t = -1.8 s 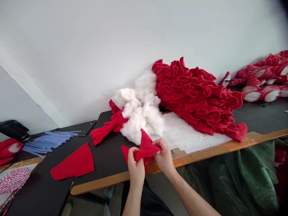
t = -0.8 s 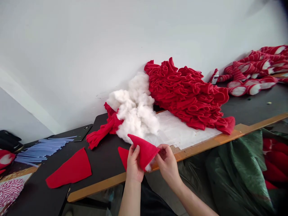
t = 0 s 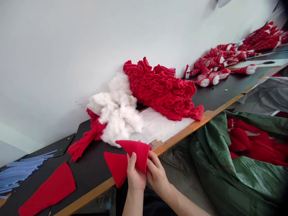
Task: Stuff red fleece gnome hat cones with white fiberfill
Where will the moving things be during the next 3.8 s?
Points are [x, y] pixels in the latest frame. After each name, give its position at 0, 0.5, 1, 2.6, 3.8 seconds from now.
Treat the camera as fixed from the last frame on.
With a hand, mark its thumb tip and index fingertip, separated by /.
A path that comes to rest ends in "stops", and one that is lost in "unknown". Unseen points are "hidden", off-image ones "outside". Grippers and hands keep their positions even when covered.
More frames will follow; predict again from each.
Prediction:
red fleece hat cone: [137, 152] [143, 157] [186, 168] hidden hidden
left hand: [133, 152]/[133, 143] [144, 155]/[140, 145] [182, 162]/[180, 156] outside/[115, 214] [125, 136]/[126, 132]
right hand: [146, 163]/[139, 158] [157, 165]/[158, 150] [199, 183]/[199, 174] [156, 173]/[148, 167] [132, 130]/[133, 127]

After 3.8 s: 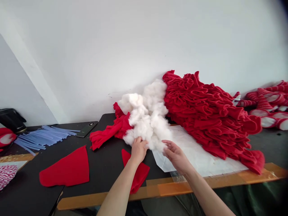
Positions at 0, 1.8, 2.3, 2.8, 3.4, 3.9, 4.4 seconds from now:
red fleece hat cone: [137, 172] [145, 190] [151, 203] [152, 206] [131, 184] [125, 162] [125, 162]
large tuft of white fiberfill: hidden hidden hidden hidden hidden [160, 112] [166, 122]
left hand: [147, 147]/[148, 143] [138, 176]/[133, 165] [136, 173]/[136, 168] [135, 173]/[135, 167] [119, 158]/[121, 160] [140, 142]/[139, 131] [162, 137]/[160, 127]
right hand: [164, 147]/[163, 143] [138, 187]/[147, 174] [121, 185]/[114, 176] [118, 198]/[108, 190] [136, 181]/[134, 169] [152, 119]/[160, 112] [167, 123]/[167, 121]

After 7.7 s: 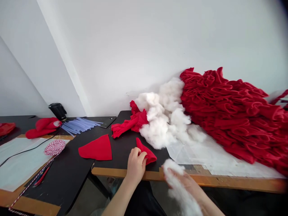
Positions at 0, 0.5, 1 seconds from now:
large tuft of white fiberfill: [180, 189] [154, 174] hidden
left hand: [142, 157]/[147, 156] [148, 155]/[153, 156] [156, 161]/[159, 161]
right hand: [165, 167]/[162, 168] [151, 161]/[151, 159] [149, 158]/[147, 161]

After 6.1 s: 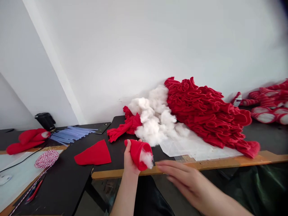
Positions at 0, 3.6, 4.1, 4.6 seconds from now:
red fleece hat cone: [139, 153] [142, 162] stops
left hand: [130, 140]/[138, 141] [131, 146]/[136, 142] [133, 149]/[136, 147] [134, 151]/[136, 145]

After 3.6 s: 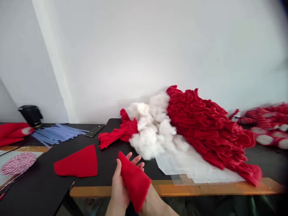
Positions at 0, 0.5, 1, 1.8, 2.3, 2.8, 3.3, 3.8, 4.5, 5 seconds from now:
red fleece hat cone: [135, 181] [134, 180] [133, 180] [134, 176] [124, 176] [122, 160] [140, 162] [134, 170] [138, 167] [145, 175]
large tuft of white fiberfill: hidden hidden hidden hidden [130, 178] [126, 161] hidden hidden hidden hidden
small tuft of white fiberfill: [181, 143] [181, 143] [181, 143] [181, 143] [181, 143] [179, 144] [138, 171] [138, 177] [139, 178] [145, 175]
left hand: [124, 159]/[131, 154] [127, 164]/[130, 159] [127, 165]/[130, 157] [123, 163]/[129, 157] [121, 164]/[126, 159] [120, 152]/[121, 149] [134, 157]/[142, 159] unknown

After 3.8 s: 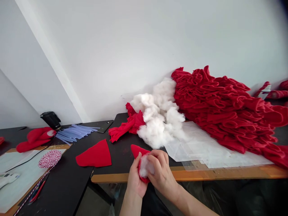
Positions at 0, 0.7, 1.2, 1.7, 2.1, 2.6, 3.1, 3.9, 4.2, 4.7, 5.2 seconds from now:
red fleece hat cone: [141, 160] [145, 157] [152, 164] [151, 159] [147, 162] [142, 159] [144, 157] [148, 159] [151, 157] [145, 160] [141, 157]
small tuft of white fiberfill: [145, 166] [147, 166] [152, 163] [148, 162] [148, 165] [141, 165] [145, 169] [150, 179] [152, 172] [153, 172] [156, 162]
right hand: [152, 167]/[145, 160] [153, 164]/[148, 153] [156, 159]/[151, 153] [157, 158]/[154, 155] [154, 158]/[150, 156] [149, 160]/[146, 154] [155, 163]/[147, 157] [154, 164]/[149, 160] [158, 162]/[154, 156] [158, 159]/[153, 153] [154, 163]/[152, 155]

